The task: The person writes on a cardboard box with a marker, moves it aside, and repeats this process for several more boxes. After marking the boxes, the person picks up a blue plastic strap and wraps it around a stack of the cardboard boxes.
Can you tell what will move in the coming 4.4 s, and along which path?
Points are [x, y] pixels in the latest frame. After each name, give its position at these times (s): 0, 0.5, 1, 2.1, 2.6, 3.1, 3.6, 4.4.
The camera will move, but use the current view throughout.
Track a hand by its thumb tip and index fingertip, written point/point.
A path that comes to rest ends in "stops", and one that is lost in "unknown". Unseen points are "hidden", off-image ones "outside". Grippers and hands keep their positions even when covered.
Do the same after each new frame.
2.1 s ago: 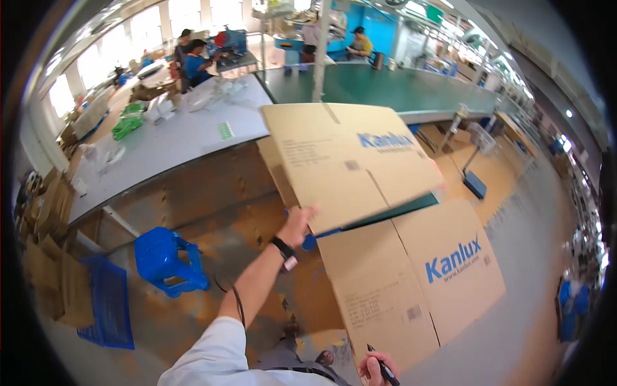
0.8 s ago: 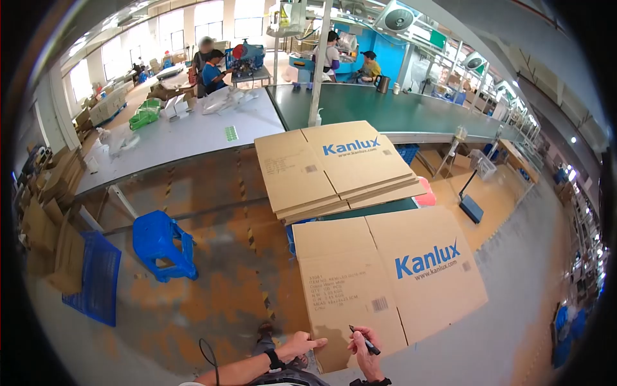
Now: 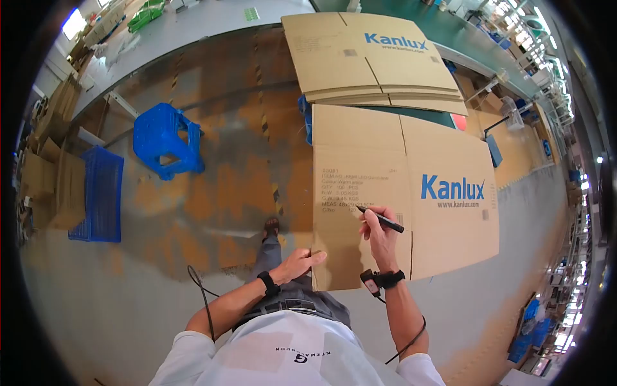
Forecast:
black marker: [382, 219] [362, 220] [363, 220] hidden hidden hidden [391, 243] [381, 234]
flattened Kanlux cardboard box: [407, 193] [405, 192] [404, 192] hidden hidden [427, 204] [422, 210] [423, 209]
left hand: [323, 255]/[318, 266] [326, 257]/[331, 262] [326, 256]/[330, 261] unknown
right hand: [368, 213]/[368, 211] [351, 213]/[352, 214] [352, 213]/[353, 215] unknown

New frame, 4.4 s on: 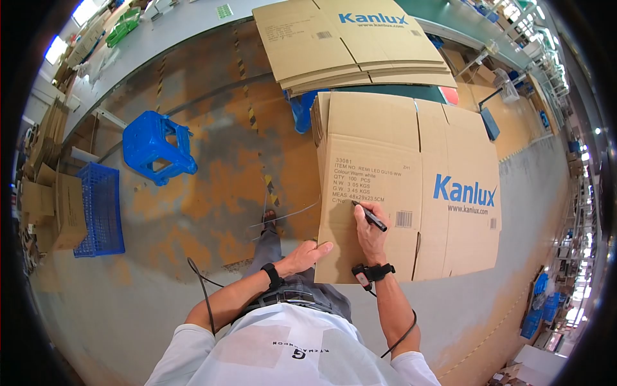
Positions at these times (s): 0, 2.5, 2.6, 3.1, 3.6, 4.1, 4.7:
black marker: [370, 216] hidden hidden [401, 256] [398, 236] [437, 268] [419, 284]
flattened Kanlux cardboard box: [416, 186] [360, 39] stops
blue plastic strap: [425, 136] [425, 136] [425, 136] [425, 136] [425, 136] [425, 136] [437, 190]
left hand: [330, 245]/[326, 260] [300, 115]/[295, 126] [308, 150]/[303, 161] [341, 251]/[328, 255] [339, 269]/[332, 271] [341, 262]/[333, 267] [324, 176]/[323, 175]
right hand: [360, 207]/[361, 208] [383, 216]/[371, 212] [388, 219]/[375, 217] [395, 245]/[396, 236] [391, 227]/[394, 219] [438, 256]/[437, 250] [420, 272]/[419, 272]

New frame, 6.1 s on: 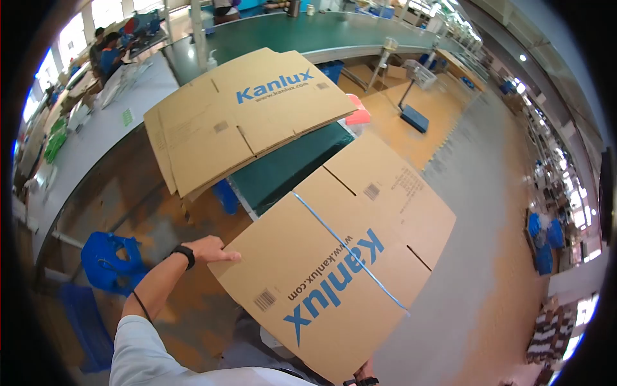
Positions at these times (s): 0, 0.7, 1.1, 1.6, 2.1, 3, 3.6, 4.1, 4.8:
black marker: hidden hidden hidden hidden hidden [469, 171] [434, 258] [426, 272] [444, 288]
flattened Kanlux cardboard box: [342, 256] [347, 266] [349, 266] [356, 258] [357, 256] [356, 204] [358, 213] stops
bundle of flattened cardboard boxes: [342, 259] [347, 267] [349, 267] [353, 259] [354, 258] [351, 209] [351, 215] stops
blue plastic strap: [351, 253] [353, 257] [359, 260] [362, 266] [369, 259] [372, 200] [390, 199] [396, 204] [393, 196]
left hand: [239, 259]/[217, 257] [256, 325]/[258, 328] [311, 364]/[312, 362] [373, 372]/[376, 365] [411, 352]/[415, 341] [456, 228]/[457, 231] [423, 323]/[424, 322] [394, 325]/[395, 324] [302, 303]/[293, 307]
right hand: [371, 343]/[355, 342] [411, 318]/[398, 323] [429, 295]/[419, 301] [439, 253]/[433, 261] [436, 214]/[430, 225] [463, 169]/[459, 170] [436, 258]/[432, 260] [429, 271]/[424, 275] [435, 292]/[440, 286]

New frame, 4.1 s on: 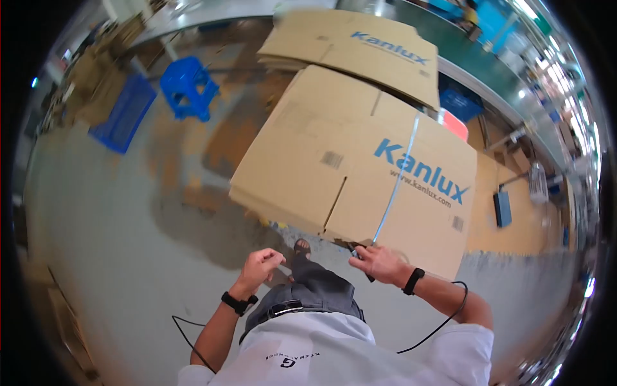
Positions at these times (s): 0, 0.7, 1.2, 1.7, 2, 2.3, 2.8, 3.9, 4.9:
black marker: [362, 262] [357, 292] [364, 258] [395, 225] [404, 222] [365, 273] [319, 342] [295, 142] [317, 176]
blue plastic strap: [399, 181] [399, 166] [398, 167] [405, 168] [403, 167] [364, 170] [352, 263] [243, 205] [243, 205]
left hand: [282, 256]/[284, 260] [251, 152]/[245, 152] [247, 160]/[237, 162] [247, 165]/[239, 167] [248, 165]/[238, 167] [248, 165]/[238, 166] [243, 170]/[236, 170] [243, 174]/[237, 177] [235, 164]/[232, 168]
right hand: [365, 265]/[357, 261] [345, 285]/[355, 285] [356, 245]/[366, 250] [388, 220]/[393, 217] [393, 214]/[402, 217] [356, 256]/[365, 269] [323, 328]/[322, 337] [288, 135]/[290, 138] [303, 167]/[317, 163]

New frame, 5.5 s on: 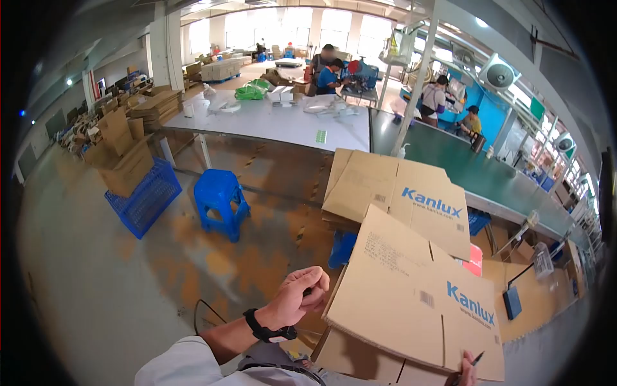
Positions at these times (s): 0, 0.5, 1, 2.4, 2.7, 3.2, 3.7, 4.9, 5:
black marker: [474, 362] hidden hidden [396, 336] [395, 336] [414, 361] outside [392, 357] [402, 352]
flattened Kanlux cardboard box: [431, 294] [530, 279] hidden [432, 333] [432, 332] [435, 330] [452, 319] [406, 193] [406, 198]
left hand: [324, 278]/[328, 289] [361, 337]/[358, 345] unknown
right hand: [462, 366]/[463, 359] [523, 382]/[535, 377] unknown

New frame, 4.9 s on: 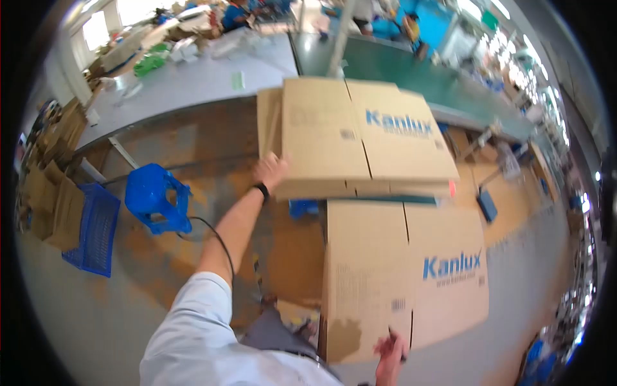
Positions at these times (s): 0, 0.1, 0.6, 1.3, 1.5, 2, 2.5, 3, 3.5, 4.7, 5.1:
black marker: [397, 345] [406, 340] [392, 318] [371, 309] [370, 309] [375, 310] [414, 355] [402, 357] [420, 351] hidden hidden
flattened Kanlux cardboard box: [362, 133] [367, 147] [370, 158] stops
left hand: [289, 156]/[275, 164] [288, 181]/[280, 187] [333, 347]/[321, 349] [332, 354]/[321, 356] [332, 353]/[320, 356] [331, 355]/[323, 356] [330, 345]/[326, 347] [335, 326]/[325, 320] [354, 332]/[352, 335] unknown
right hand: [400, 338]/[393, 331] [409, 333]/[401, 327] [383, 315]/[384, 310] [363, 304]/[363, 304] [363, 304]/[363, 305] [367, 305]/[367, 304] [395, 366]/[409, 349] [385, 362]/[397, 351] [406, 360]/[413, 355] unknown

